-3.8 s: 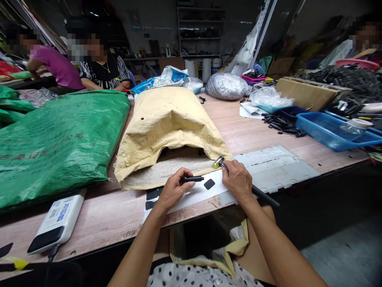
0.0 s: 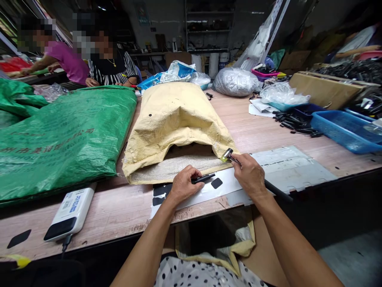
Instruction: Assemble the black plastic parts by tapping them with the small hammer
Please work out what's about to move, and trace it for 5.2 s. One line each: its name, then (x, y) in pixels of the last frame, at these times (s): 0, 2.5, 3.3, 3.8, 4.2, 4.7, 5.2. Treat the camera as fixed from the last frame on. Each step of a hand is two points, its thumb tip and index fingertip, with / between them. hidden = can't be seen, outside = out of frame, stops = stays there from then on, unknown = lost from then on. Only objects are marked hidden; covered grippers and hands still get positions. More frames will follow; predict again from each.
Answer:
small hammer with yellow-green face and black handle: (254, 175) (252, 174) (253, 174) (239, 194) (235, 196) (244, 190) (254, 175)
left hand: (201, 184)/(201, 179) (209, 156)/(207, 156) (201, 182)/(202, 179) (200, 183)/(202, 179) (200, 182)/(203, 179) (200, 183)/(201, 179) (199, 184)/(199, 178)
right hand: (234, 162)/(231, 156) (235, 162)/(232, 156) (235, 162)/(232, 157) (218, 177)/(212, 171) (215, 182)/(207, 174) (224, 174)/(220, 167) (236, 162)/(233, 157)

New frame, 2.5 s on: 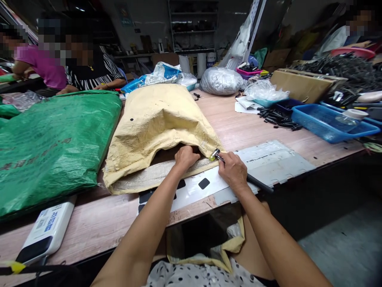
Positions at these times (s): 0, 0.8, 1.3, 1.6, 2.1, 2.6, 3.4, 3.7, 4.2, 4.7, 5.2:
small hammer with yellow-green face and black handle: (239, 171) (240, 172) (223, 193) (221, 196) (229, 189) (241, 173) stops
slim black plastic part: hidden (188, 182) (188, 180) (187, 182) (188, 181) (188, 181) (219, 258) hidden hidden hidden hidden
left hand: (197, 157)/(195, 157) (189, 184)/(189, 181) (188, 185)/(190, 181) (188, 184)/(190, 181) (188, 185)/(189, 181) (187, 186)/(187, 180) (218, 265)/(217, 258) (206, 242)/(204, 233) (199, 180)/(198, 185) unknown
right hand: (222, 161)/(219, 155) (222, 160)/(220, 155) (203, 178)/(196, 172) (201, 183)/(193, 176) (210, 174)/(205, 167) (223, 160)/(220, 156) stops

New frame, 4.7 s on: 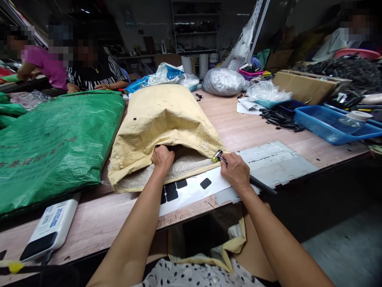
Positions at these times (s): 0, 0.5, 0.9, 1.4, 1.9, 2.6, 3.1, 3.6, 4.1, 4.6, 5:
small hammer with yellow-green face and black handle: (242, 172) (242, 172) (238, 179) (223, 195) (229, 189) (236, 172) stops
slim black plastic part: hidden (192, 180) (191, 179) (189, 181) (191, 179) (191, 182) (211, 211) hidden hidden hidden hidden
right hand: (223, 161)/(221, 157) (223, 162)/(221, 157) (219, 164)/(215, 157) (202, 181)/(194, 175) (210, 173)/(204, 167) (219, 162)/(216, 157) stops

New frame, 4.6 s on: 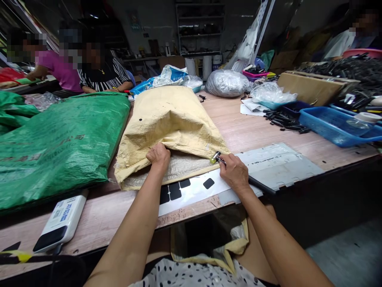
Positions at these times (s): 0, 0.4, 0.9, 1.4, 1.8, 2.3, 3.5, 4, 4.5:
small hammer with yellow-green face and black handle: (241, 173) (241, 173) (241, 174) (241, 173) (231, 189) (223, 195) (242, 175) stops
slim black plastic part: hidden hidden hidden (192, 180) (192, 179) (191, 180) (193, 181) (222, 254) hidden
left hand: (166, 151)/(164, 149) (170, 151)/(164, 149) (173, 155)/(169, 153) (195, 182)/(194, 178) (195, 183)/(194, 179) (194, 182)/(196, 180) (194, 185)/(195, 179) (220, 262)/(223, 254) (214, 256)/(214, 245)
right hand: (222, 163)/(220, 158) (222, 163)/(220, 158) (223, 163)/(220, 158) (222, 163)/(220, 158) (214, 171)/(207, 164) (204, 181)/(197, 175) (224, 163)/(221, 158) stops

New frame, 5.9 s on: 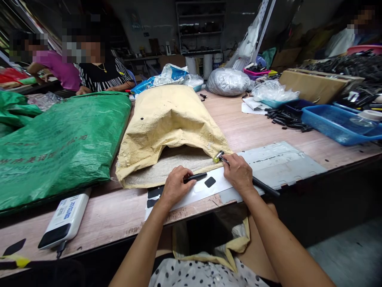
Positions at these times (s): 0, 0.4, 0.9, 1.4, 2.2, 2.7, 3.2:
small hammer with yellow-green face and black handle: (245, 173) (242, 175) (223, 193) (232, 192) (245, 173) stops
slim black plastic part: (195, 177) (195, 178) (191, 178) (194, 178) (196, 177) (221, 244) hidden
left hand: (194, 181)/(194, 177) (195, 182)/(194, 179) (195, 181)/(191, 181) (195, 182)/(193, 179) (195, 177)/(194, 180) (216, 242)/(213, 245) unknown
right hand: (226, 162)/(223, 157) (225, 160)/(220, 153) (205, 180)/(196, 174) (212, 178)/(204, 171) (227, 162)/(223, 157) stops

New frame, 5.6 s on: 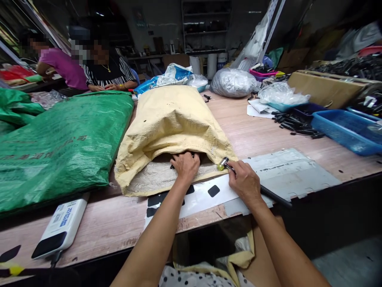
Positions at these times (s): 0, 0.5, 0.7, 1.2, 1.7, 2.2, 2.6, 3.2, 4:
small hammer with yellow-green face and black handle: (252, 181) (252, 181) (251, 182) (253, 186) (236, 209) (239, 211) (249, 192) (249, 185) (250, 185)
slim black plastic part: hidden (185, 168) (199, 192) (199, 190) (197, 191) (197, 191) (197, 192) (198, 191) hidden
right hand: (231, 170)/(228, 164) (231, 170)/(228, 164) (231, 170)/(228, 165) (234, 170)/(229, 163) (214, 193)/(205, 186) (217, 192)/(208, 183) (228, 177)/(222, 169) (229, 173)/(224, 167) (228, 173)/(225, 167)

